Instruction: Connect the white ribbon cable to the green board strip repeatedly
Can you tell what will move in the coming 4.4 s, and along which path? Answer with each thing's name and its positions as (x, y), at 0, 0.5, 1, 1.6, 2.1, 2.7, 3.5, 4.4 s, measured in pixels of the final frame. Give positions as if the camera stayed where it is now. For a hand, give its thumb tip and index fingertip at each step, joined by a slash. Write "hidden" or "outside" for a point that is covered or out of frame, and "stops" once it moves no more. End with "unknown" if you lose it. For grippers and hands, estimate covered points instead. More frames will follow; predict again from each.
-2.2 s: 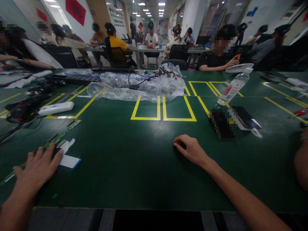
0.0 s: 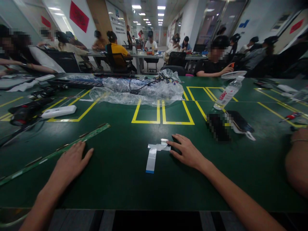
long green circuit board strip: (67, 148) (145, 134) stops
left hand: (93, 150)/(86, 144) (157, 151)/(159, 140) (154, 152)/(161, 142) (154, 150)/(160, 142) (155, 150)/(160, 141) (154, 150)/(160, 142) (156, 151)/(160, 142) (154, 149)/(159, 142)

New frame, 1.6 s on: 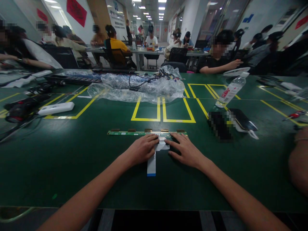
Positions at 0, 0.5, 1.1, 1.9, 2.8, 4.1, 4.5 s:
long green circuit board strip: (148, 133) (147, 133) (147, 133) (147, 135) (146, 134) (143, 137) (143, 138)
right hand: (170, 153)/(165, 140) (170, 152)/(165, 140) (169, 151)/(165, 139) (169, 150)/(165, 137) (168, 150)/(164, 139) (172, 146)/(168, 144) (172, 146)/(168, 144)

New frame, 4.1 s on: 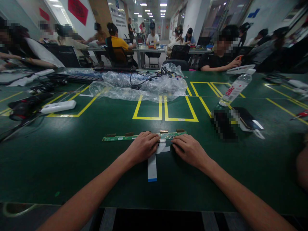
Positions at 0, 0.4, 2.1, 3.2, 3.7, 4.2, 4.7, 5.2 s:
long green circuit board strip: (145, 135) (146, 137) (53, 145) (51, 146) (64, 149) (75, 151) (144, 133) (148, 133)
white ribbon cable with blue tip: (153, 158) (153, 159) (83, 154) (156, 155) (157, 154) (156, 155) stops
left hand: (158, 145)/(162, 138) (157, 149)/(163, 140) (80, 150)/(73, 142) (156, 147)/(158, 137) unknown
right hand: (174, 146)/(171, 143) (175, 146)/(171, 143) (176, 148)/(172, 143) (173, 152)/(168, 139) (174, 151)/(169, 139) (173, 151)/(168, 139) (173, 151)/(168, 139) (170, 154)/(167, 139)

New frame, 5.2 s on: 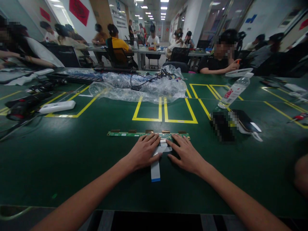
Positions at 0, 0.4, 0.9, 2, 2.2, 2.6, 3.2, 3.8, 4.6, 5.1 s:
long green circuit board strip: (149, 135) (149, 135) (150, 135) (150, 136) (149, 136) (148, 135) (148, 136) (149, 136) (147, 139) (119, 146)
white ribbon cable with blue tip: (155, 158) (155, 158) (154, 157) (154, 157) (152, 156) (151, 156) (155, 157) (155, 156) (155, 161) (135, 159)
left hand: (162, 154)/(162, 138) (159, 153)/(162, 143) (159, 153)/(162, 142) (160, 155)/(162, 142) (160, 154)/(162, 142) (159, 154)/(162, 141) (159, 155)/(162, 141) (160, 154)/(162, 141) (157, 150)/(165, 142) (135, 152)/(139, 140)

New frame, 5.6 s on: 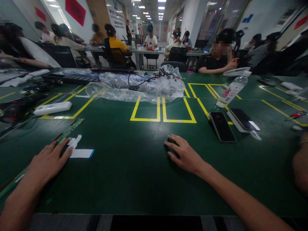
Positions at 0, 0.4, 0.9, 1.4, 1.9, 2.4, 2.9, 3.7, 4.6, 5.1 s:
long green circuit board strip: (48, 151) (43, 152) (40, 154) (40, 154) (40, 154) (40, 154) (40, 154) (59, 152) (144, 135) (146, 135)
white ribbon cable with blue tip: (75, 150) (74, 152) (147, 157) (154, 157) (153, 158) (153, 158) (153, 157) (154, 157) (153, 158) (153, 159)
left hand: (69, 148)/(67, 140) (74, 148)/(72, 139) (148, 150)/(156, 142) (155, 150)/(160, 141) (155, 150)/(160, 142) (155, 149)/(160, 142) (155, 150)/(160, 140) (72, 160)/(72, 147) (153, 147)/(155, 135) (156, 151)/(157, 138)
right hand: (170, 154)/(164, 143) (171, 153)/(165, 143) (171, 154)/(166, 140) (170, 154)/(165, 141) (170, 154)/(165, 141) (170, 155)/(166, 141) (170, 155)/(165, 142) (171, 156)/(165, 141) (169, 157)/(164, 142) (166, 159)/(163, 142)

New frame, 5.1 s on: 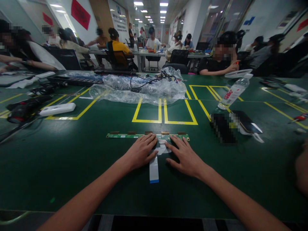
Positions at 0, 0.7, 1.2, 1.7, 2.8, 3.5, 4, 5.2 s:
right hand: (168, 160)/(165, 143) (169, 159)/(165, 143) (169, 157)/(165, 143) (169, 156)/(165, 143) (169, 156)/(165, 142) (169, 155)/(165, 142) (169, 154)/(165, 142) (170, 158)/(166, 142)

